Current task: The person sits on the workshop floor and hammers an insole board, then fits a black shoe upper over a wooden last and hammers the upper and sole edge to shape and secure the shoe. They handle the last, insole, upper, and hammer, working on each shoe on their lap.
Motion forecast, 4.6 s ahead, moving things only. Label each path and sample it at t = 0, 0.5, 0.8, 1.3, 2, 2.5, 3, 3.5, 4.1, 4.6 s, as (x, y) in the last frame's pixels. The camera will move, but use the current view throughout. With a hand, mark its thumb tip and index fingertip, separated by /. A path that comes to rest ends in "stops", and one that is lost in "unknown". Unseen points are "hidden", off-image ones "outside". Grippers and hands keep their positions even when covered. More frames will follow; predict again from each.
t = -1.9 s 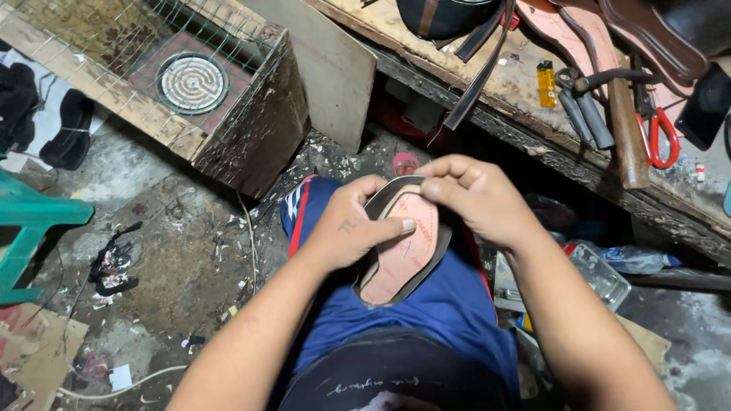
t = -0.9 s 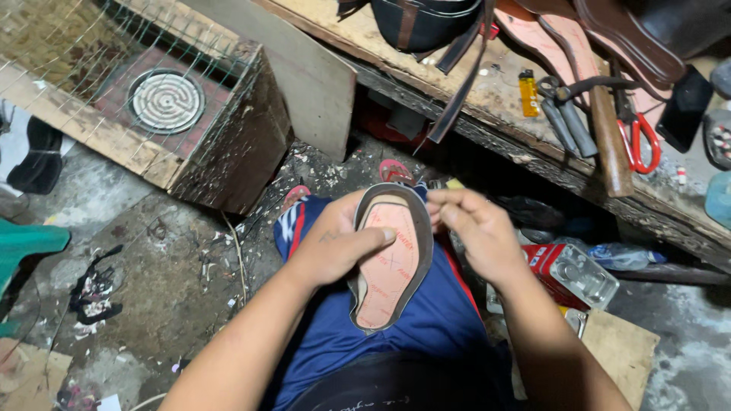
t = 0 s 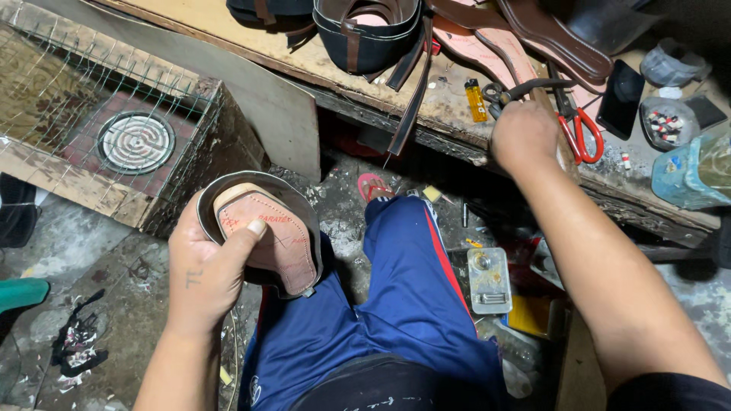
black shoe upper on wooden last with pink insole: (267, 232) (259, 234) (259, 231) (293, 238) (314, 279) (327, 272) (291, 231) (258, 213) (262, 242) (248, 259)
grey-handled lasting pincers: (500, 103) (518, 96) (521, 92) (408, 218) (432, 312) (406, 288) (325, 232) (283, 224) (277, 259) (262, 288)
left hand: (256, 226)/(249, 190) (246, 225)/(240, 191) (246, 217)/(233, 175) (300, 255)/(286, 208) (381, 312)/(388, 268) (360, 284)/(360, 242) (295, 231)/(283, 187) (235, 204)/(245, 178) (230, 246)/(238, 215) (220, 246)/(219, 235)
right hand: (510, 121)/(520, 116) (534, 97)/(537, 98) (512, 110)/(529, 112) (438, 267)/(399, 204) (454, 356)/(430, 319) (414, 329)/(411, 290) (345, 269)/(357, 231) (285, 241)/(297, 213) (303, 287)/(312, 256) (297, 313)/(293, 277)

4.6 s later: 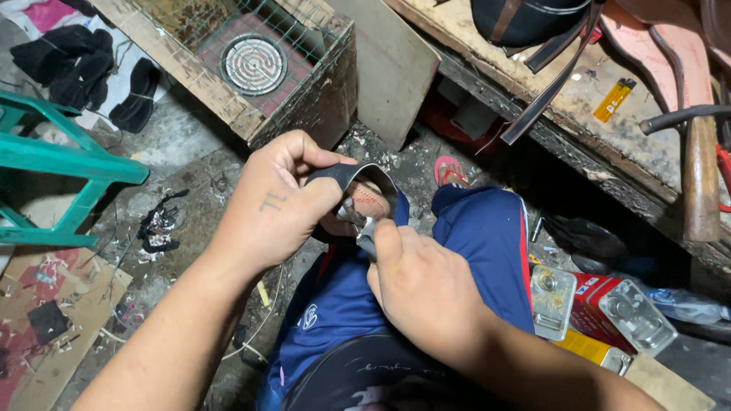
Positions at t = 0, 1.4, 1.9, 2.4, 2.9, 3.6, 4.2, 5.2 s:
black shoe upper on wooden last with pink insole: (359, 199) (414, 194) (445, 273) (442, 275) (438, 275) (438, 270) (444, 269) (455, 196)
grey-handled lasting pincers: (363, 231) (588, 108) stops
wooden-handled cobbler's hammer: (699, 167) (699, 167) (699, 167) (727, 180) (572, 261) (589, 270) (664, 214) outside
left hand: (339, 179)/(339, 168) (399, 153)/(401, 101) (493, 232)/(504, 206) (492, 234)/(495, 213) (485, 232)/(487, 217) (472, 235)/(488, 224) (478, 245)/(480, 229) (444, 191)/(423, 152)
right hand: (378, 265)/(385, 230) (407, 228)/(412, 176) (666, 198)/(727, 182) (686, 223)/(680, 213) (537, 288)/(544, 266) (528, 292)/(530, 260) (631, 251)/(662, 249) (564, 150)/(590, 137)

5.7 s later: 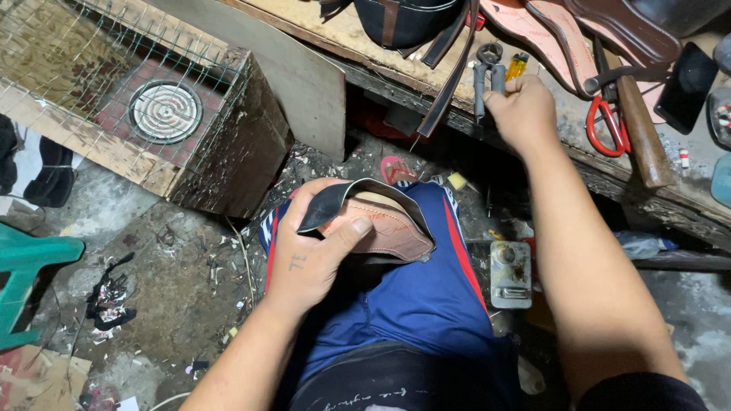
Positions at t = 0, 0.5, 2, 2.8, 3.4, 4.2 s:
black shoe upper on wooden last with pink insole: (371, 223) (369, 223) (333, 228) (337, 244) (336, 252) (346, 239)
grey-handled lasting pincers: (489, 80) (573, 104) (345, 238) (346, 294) (340, 289) (326, 273)
left hand: (365, 222)/(350, 187) (360, 224)/(349, 187) (308, 229)/(298, 203) (293, 293)/(310, 259) (299, 288)/(304, 262) (303, 264)/(308, 238)
right hand: (491, 98)/(510, 95) (541, 143)/(567, 113) (350, 261)/(353, 234) (351, 319)/(349, 307) (345, 305)/(355, 283) (350, 299)/(353, 275)

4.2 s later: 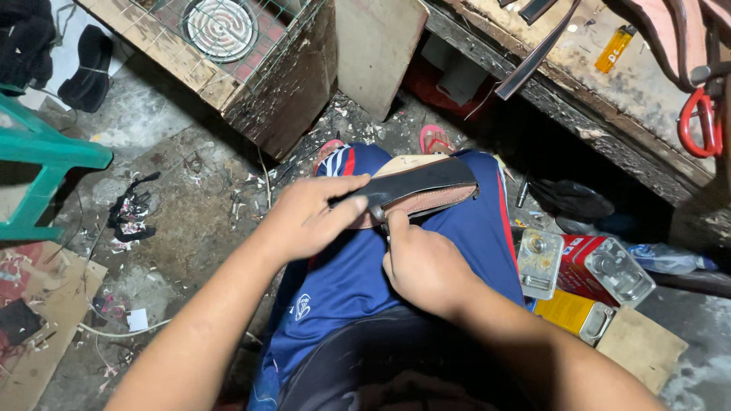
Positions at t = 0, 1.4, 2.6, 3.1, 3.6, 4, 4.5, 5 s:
black shoe upper on wooden last with pink insole: (405, 190) (396, 187) (451, 184) (451, 189) (414, 205) (450, 193) (462, 191) (455, 194)
grey-handled lasting pincers: (380, 219) (485, 213) (500, 193) (506, 206) (490, 230) (485, 224) (482, 218) (488, 215)
left hand: (358, 205)/(365, 182) (402, 157)/(387, 110) (488, 183)/(479, 162) (468, 197)/(475, 170) (466, 223)/(487, 190) (464, 213)/(481, 179) (462, 212)/(479, 171) (459, 214)/(477, 177)
right hand: (392, 252)/(398, 229) (465, 223)/(452, 197) (483, 198)/(501, 192) (500, 225)/(509, 210) (487, 252)/(497, 233) (482, 250)/(496, 239) (472, 231)/(477, 219) (479, 233)/(488, 210)

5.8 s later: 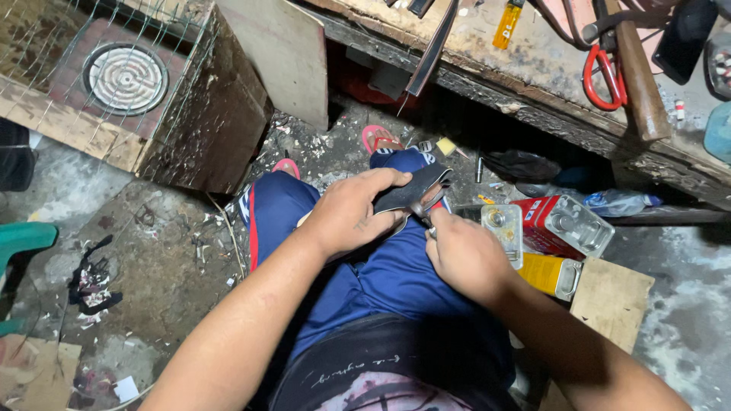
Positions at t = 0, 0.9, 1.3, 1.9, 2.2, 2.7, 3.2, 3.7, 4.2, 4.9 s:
black shoe upper on wooden last with pink insole: (394, 196) (391, 194) (386, 202) (383, 228) (405, 197) (345, 192) (324, 183) (320, 184) (316, 178) (319, 184)
grey-handled lasting pincers: (425, 219) (435, 219) (420, 214) (442, 275) (455, 312) (455, 312) (455, 312) hidden hidden hidden
left hand: (399, 216)/(404, 176) (401, 196)/(390, 169) (396, 211)/(388, 165) (365, 213)/(380, 171) (363, 195)/(370, 169) (325, 201)/(344, 177) (293, 165)/(324, 156) (293, 174)/(322, 163) (295, 179)/(316, 164) (315, 215)/(315, 190)
right hand: (427, 237)/(437, 225) (429, 238)/(434, 207) (425, 227)/(430, 214) (430, 278)/(420, 244) (430, 248)/(435, 227) (410, 314)/(410, 312) (408, 367)/(404, 353) (356, 256)/(375, 224) (359, 251)/(369, 228) (398, 220)/(397, 186)

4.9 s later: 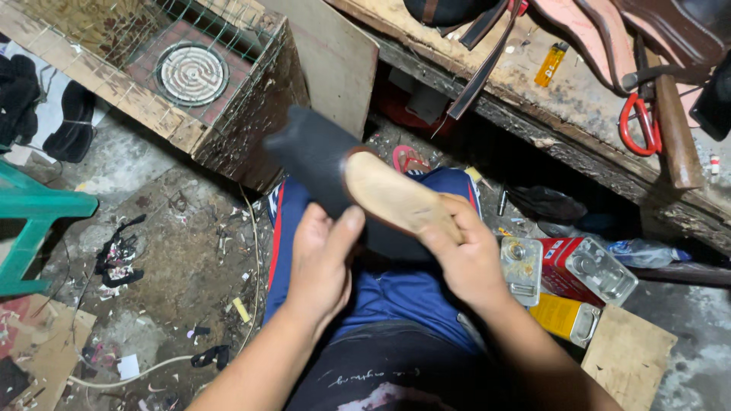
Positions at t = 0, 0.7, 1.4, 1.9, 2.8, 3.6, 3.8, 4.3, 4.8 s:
black shoe upper on wooden last with pink insole: (360, 188) (321, 192) (387, 186) (386, 207) (413, 199) (411, 200) (418, 203) (404, 215) (405, 216)
grey-handled lasting pincers: hidden (465, 299) (453, 286) (467, 225) (461, 198) (453, 206) (450, 223) (461, 222) (462, 226)
left hand: (355, 214)/(357, 192) (314, 168)/(302, 134) (397, 204)/(389, 154) (431, 219)/(444, 176) (448, 198)/(440, 176) (440, 209)/(438, 178) (438, 223)/(439, 183) (441, 216)/(440, 178) (446, 220)/(445, 183)
right hand: (428, 233)/(430, 202) (451, 322)/(469, 278) (448, 305)/(425, 270) (461, 241)/(470, 223) (455, 215)/(460, 217) (445, 219)/(456, 199) (453, 248)/(465, 234) (460, 241)/(466, 223) (448, 228)/(461, 224)

